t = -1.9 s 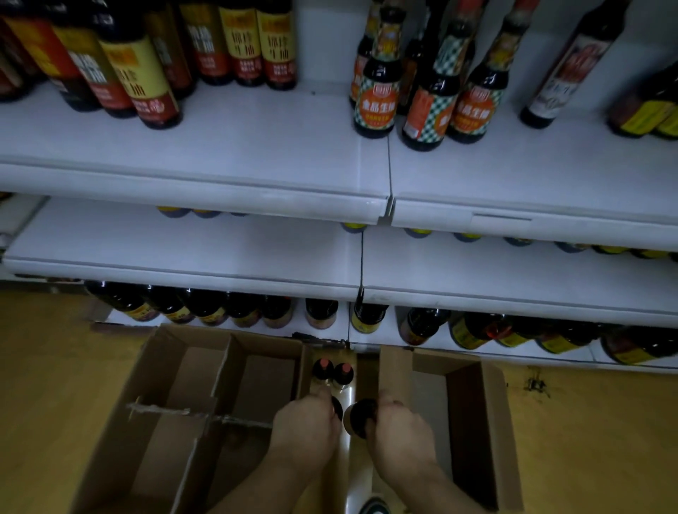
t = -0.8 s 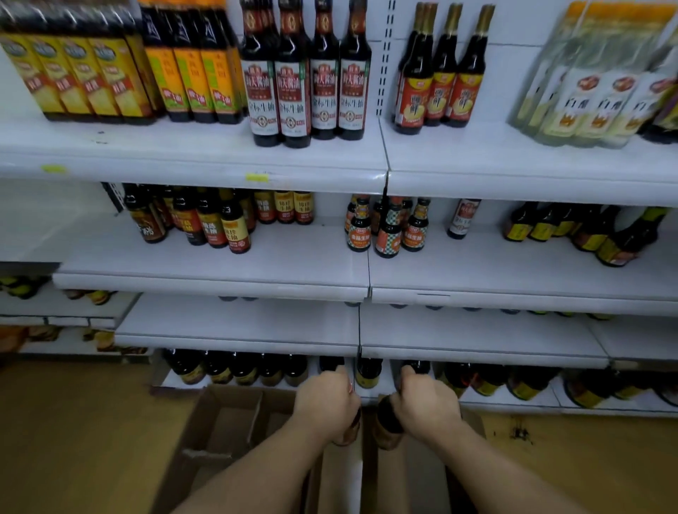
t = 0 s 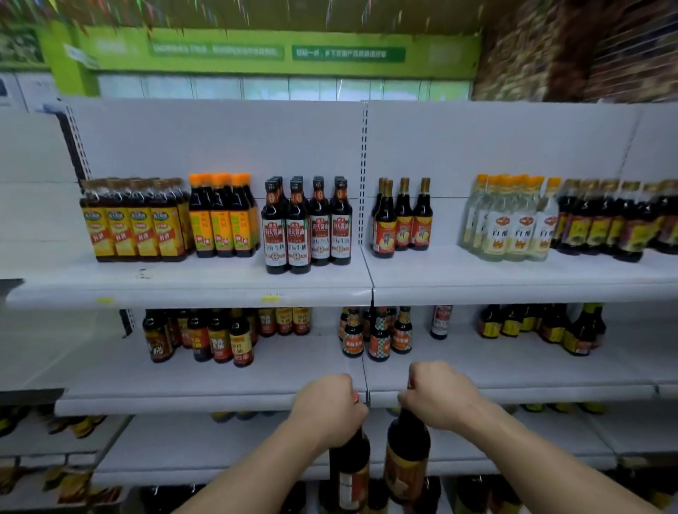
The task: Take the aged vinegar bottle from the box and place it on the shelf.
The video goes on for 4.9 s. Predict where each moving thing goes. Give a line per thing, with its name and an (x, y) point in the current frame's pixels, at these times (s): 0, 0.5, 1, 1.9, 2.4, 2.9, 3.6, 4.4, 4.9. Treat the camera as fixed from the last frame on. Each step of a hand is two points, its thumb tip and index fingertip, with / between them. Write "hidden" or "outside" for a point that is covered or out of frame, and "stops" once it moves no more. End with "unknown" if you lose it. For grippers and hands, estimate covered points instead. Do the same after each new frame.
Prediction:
dark bottle with red and yellow label: (350, 466) (345, 398) (363, 342) (410, 254) (417, 232) (412, 230) (409, 234) stops
dark bottle with red and yellow label: (407, 456) (394, 378) (414, 306) (478, 200) (484, 192) (471, 198) (470, 199) (466, 203) (450, 203)
left hand: (359, 402)/(350, 401) (362, 341)/(350, 342) (378, 271)/(363, 275) (415, 200)/(402, 207) (422, 179)/(408, 186) (418, 187)/(406, 194) (420, 200)/(407, 199) (421, 235)/(398, 222) (420, 235)/(401, 222)
right hand: (401, 389)/(417, 390) (409, 328)/(428, 331) (423, 266)/(433, 277) (446, 197)/(456, 206) (448, 183)/(457, 189) (442, 194)/(449, 197) (440, 201)/(446, 199) (436, 245)/(445, 232) (425, 238)/(434, 228)

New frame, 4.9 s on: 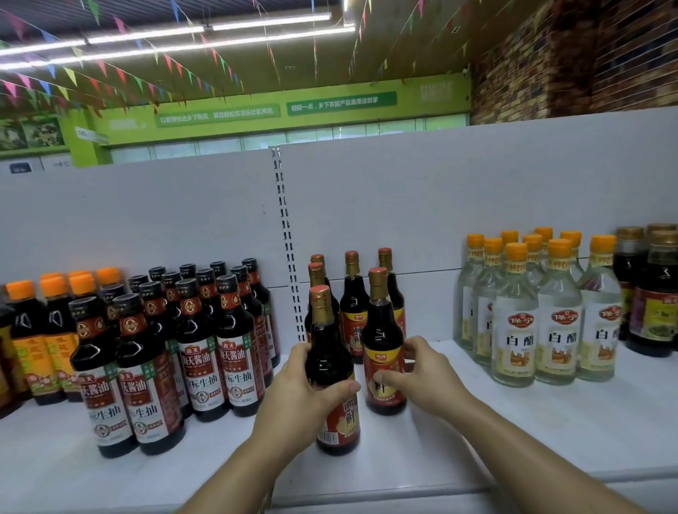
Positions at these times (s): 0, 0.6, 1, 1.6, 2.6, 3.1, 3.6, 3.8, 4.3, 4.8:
dark bottle with red and yellow label: (331, 378) (330, 379) (329, 378) (331, 377) (336, 379) (373, 368) (397, 349) (401, 340) (399, 328) (394, 325)
dark bottle with red and yellow label: (382, 349) (362, 331) (359, 328) stops
left hand: (356, 380)/(325, 348) (355, 381)/(327, 350) (354, 382)/(325, 349) (354, 381)/(329, 346) (303, 412)/(303, 388) (325, 394)/(321, 382) (329, 391)/(322, 383) (323, 393)/(318, 385) (317, 396)/(311, 387) (304, 404)/(300, 394)
right hand: (375, 375)/(395, 343) (357, 354)/(371, 332) (353, 351)/(365, 332) (369, 369)/(382, 345) (325, 419)/(332, 368) (360, 408)/(372, 363) (388, 383)/(400, 352) (391, 373)/(405, 345) (387, 357)/(404, 333) (383, 356)/(399, 334)

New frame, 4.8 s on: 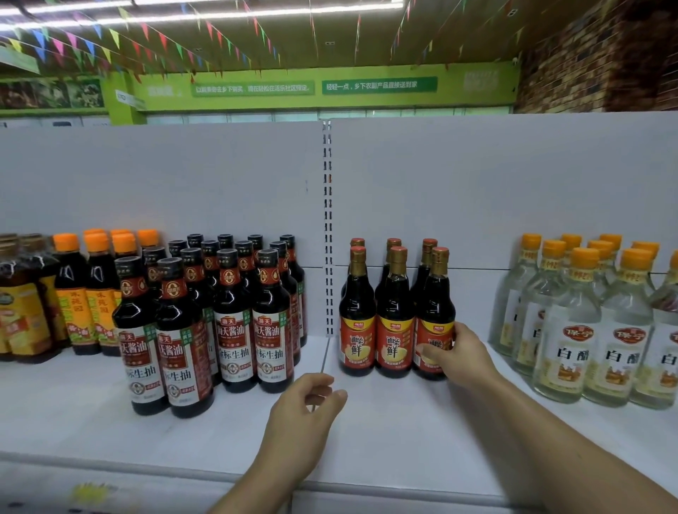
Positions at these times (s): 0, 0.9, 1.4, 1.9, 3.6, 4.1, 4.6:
left hand: (340, 390)/(335, 380) (271, 463)/(260, 418) outside outside outside unknown
right hand: (420, 351)/(437, 330) (378, 418)/(408, 406) outside outside outside outside outside

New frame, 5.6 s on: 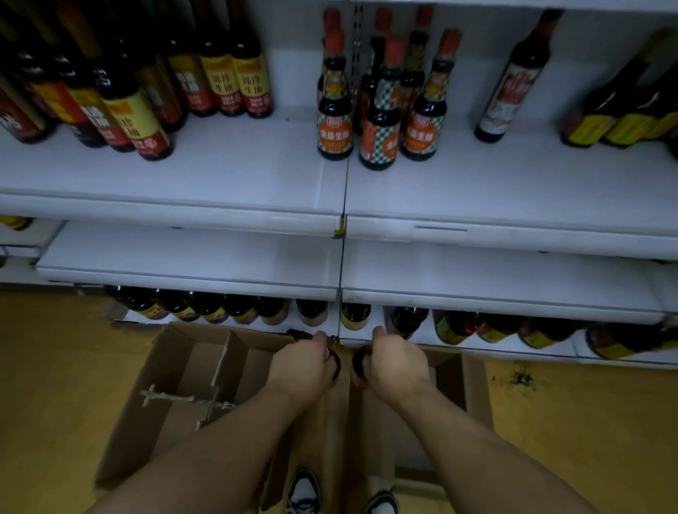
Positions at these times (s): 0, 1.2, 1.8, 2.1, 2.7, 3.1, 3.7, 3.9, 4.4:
dark bottle with red and yellow label: (332, 366) (393, 378) hidden hidden hidden hidden hidden hidden hidden
dark bottle with red and yellow label: (361, 364) (542, 415) hidden hidden hidden hidden hidden hidden hidden
left hand: (333, 354)/(326, 351) (405, 273)/(381, 273) outside unknown
right hand: (371, 348)/(376, 340) (483, 271)/(513, 264) unknown

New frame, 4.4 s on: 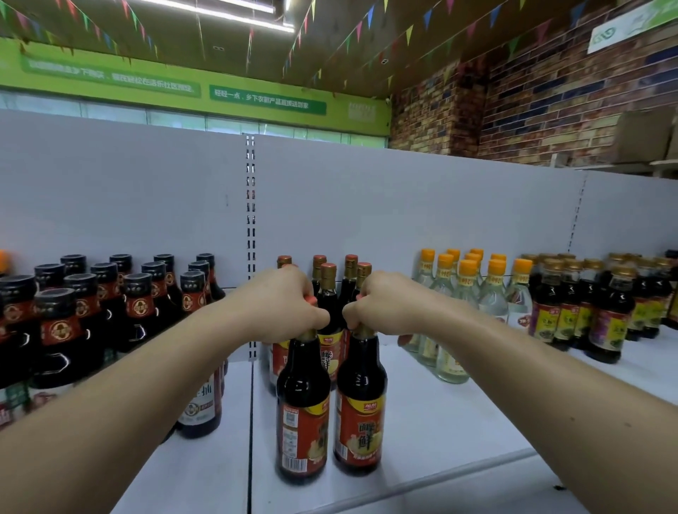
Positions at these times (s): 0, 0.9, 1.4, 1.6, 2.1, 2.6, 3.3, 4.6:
dark bottle with red and yellow label: (303, 403) (309, 407) (306, 406) (307, 404) (310, 399) (314, 394) (315, 392) (321, 386)
dark bottle with red and yellow label: (360, 397) (363, 396) (366, 393) (370, 387) (381, 374) (385, 364) (382, 353) (382, 348)
left hand: (322, 315)/(307, 320) (332, 329)/(315, 339) (328, 330)/(309, 338) (327, 330)/(309, 337) (328, 326)/(311, 331) (332, 323)/(315, 326) (334, 323)/(317, 326) (340, 321)/(329, 323)
right hand: (347, 314)/(362, 322) (354, 363)/(368, 343) (359, 360)/(367, 345) (363, 355)/(372, 338) (375, 342)/(385, 330) (381, 332)/(392, 325) (378, 322)/(386, 315) (397, 343)/(401, 345)

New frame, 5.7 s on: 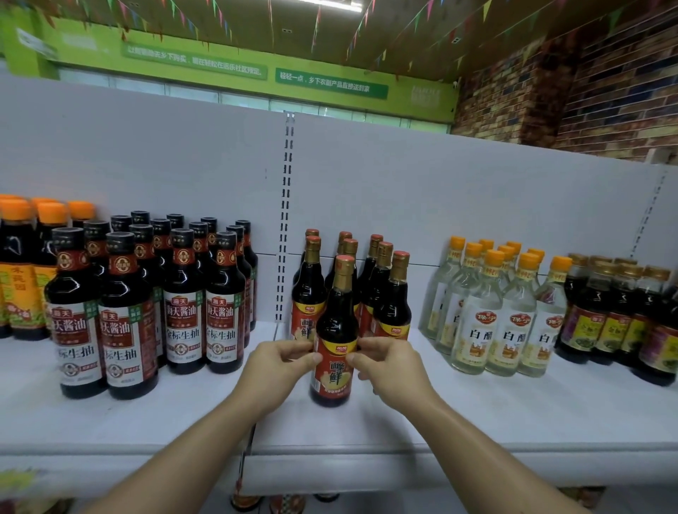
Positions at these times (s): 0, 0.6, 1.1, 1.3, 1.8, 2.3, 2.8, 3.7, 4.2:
dark bottle with red and yellow label: (336, 339) (340, 336) (341, 334) (343, 332) (349, 325) stops
left hand: (317, 355)/(318, 341) (326, 351)/(322, 340) (326, 373)/(311, 357) (331, 364)/(317, 347) (337, 359)/(324, 345) (340, 354)/(327, 341) (329, 351)/(319, 332) (350, 386)/(338, 369) (441, 392)/(425, 375)
right hand: (350, 351)/(357, 339) (348, 355)/(353, 348) (351, 367)/(362, 359) (351, 365)/(362, 358) (359, 362)/(366, 355) (355, 356)/(365, 345) (371, 351)/(385, 359) (415, 385)/(418, 368) (519, 363)/(515, 362)

